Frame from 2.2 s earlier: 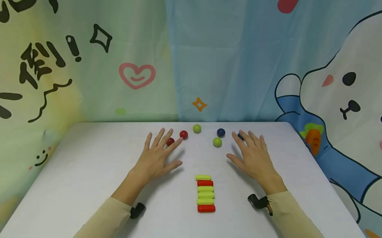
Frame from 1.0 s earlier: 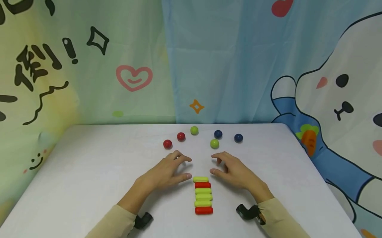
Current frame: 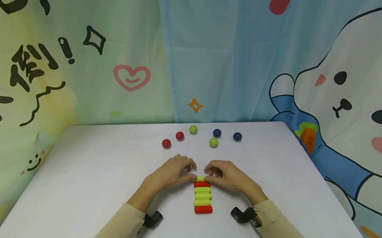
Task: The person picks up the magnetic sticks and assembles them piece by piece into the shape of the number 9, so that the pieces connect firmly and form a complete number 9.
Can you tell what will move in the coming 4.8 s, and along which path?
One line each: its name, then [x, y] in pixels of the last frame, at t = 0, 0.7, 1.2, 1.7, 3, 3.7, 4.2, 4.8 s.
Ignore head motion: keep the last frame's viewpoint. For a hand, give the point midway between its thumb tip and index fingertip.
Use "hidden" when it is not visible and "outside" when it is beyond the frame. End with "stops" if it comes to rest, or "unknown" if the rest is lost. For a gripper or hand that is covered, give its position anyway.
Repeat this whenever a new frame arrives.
yellow-green magnetic stick: [201, 178] [201, 178] [200, 174] [199, 172] [198, 158] [197, 156] stops
left hand: [200, 172] [200, 174] [201, 174] [201, 171] [198, 158] [199, 155] stops
right hand: [209, 174] [209, 175] [208, 173] [207, 171] [207, 157] [206, 156] [212, 152] [229, 141]

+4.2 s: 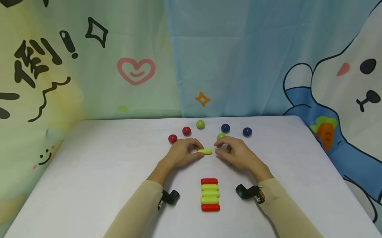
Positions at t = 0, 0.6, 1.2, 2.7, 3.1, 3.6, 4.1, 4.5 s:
dark blue magnetic ball: [247, 132] [247, 132] [248, 132] [244, 143] [240, 147] [234, 150] [225, 154] [219, 152]
right hand: [220, 148] [238, 137] [246, 132] [244, 143] [240, 146] [235, 151] [226, 153] [221, 152]

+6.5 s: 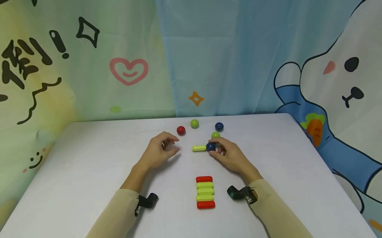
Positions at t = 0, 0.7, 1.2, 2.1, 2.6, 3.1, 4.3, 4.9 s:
red magnetic ball: [167, 138] [167, 138] [167, 139] [170, 142] [181, 147] [187, 148] stops
left hand: [183, 144] [173, 139] [174, 139] [178, 141] [187, 146] [193, 148] [190, 145] [194, 159]

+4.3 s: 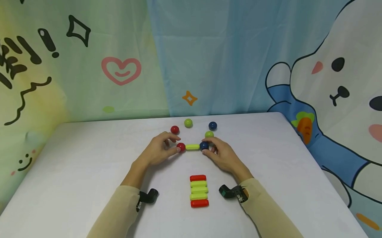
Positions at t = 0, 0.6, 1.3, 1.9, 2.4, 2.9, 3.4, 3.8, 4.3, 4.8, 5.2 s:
red magnetic stick: [198, 178] [198, 178] [198, 178] [198, 178] [199, 177] [193, 173] [190, 168] [182, 161] [174, 157] [176, 158] [180, 160]
left hand: [184, 145] [188, 158] [197, 168] [204, 171] [206, 172] [202, 172] [197, 167] [187, 161] [178, 155] [179, 152] [183, 153]

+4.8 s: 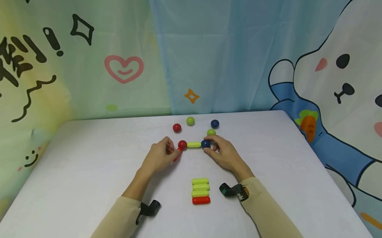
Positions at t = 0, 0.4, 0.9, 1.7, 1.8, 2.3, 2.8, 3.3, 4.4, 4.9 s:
red magnetic ball: [177, 128] [177, 128] [177, 128] [177, 128] [177, 128] [177, 128] [177, 128] [177, 128] [171, 128] [169, 133]
left hand: [181, 150] [185, 151] [186, 151] [185, 146] [184, 142] [181, 126] [183, 124] [186, 129] [180, 128] [179, 132]
right hand: [208, 144] [208, 144] [208, 143] [208, 143] [208, 143] [208, 143] [209, 143] [209, 143] [208, 141] [200, 143]

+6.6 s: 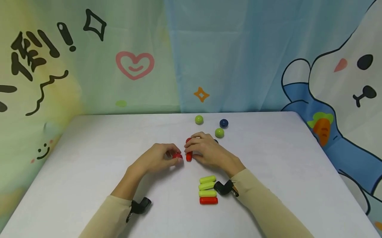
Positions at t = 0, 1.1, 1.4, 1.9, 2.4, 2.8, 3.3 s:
red magnetic ball: [177, 157] [182, 163] [184, 162] [186, 163] [187, 164] [189, 164] [191, 162]
left hand: [185, 157] [187, 161] [188, 161] [190, 162] [193, 163] [194, 163] [196, 161]
right hand: [194, 153] [193, 151] [193, 150] [197, 148] [213, 145] [217, 145] [214, 140]

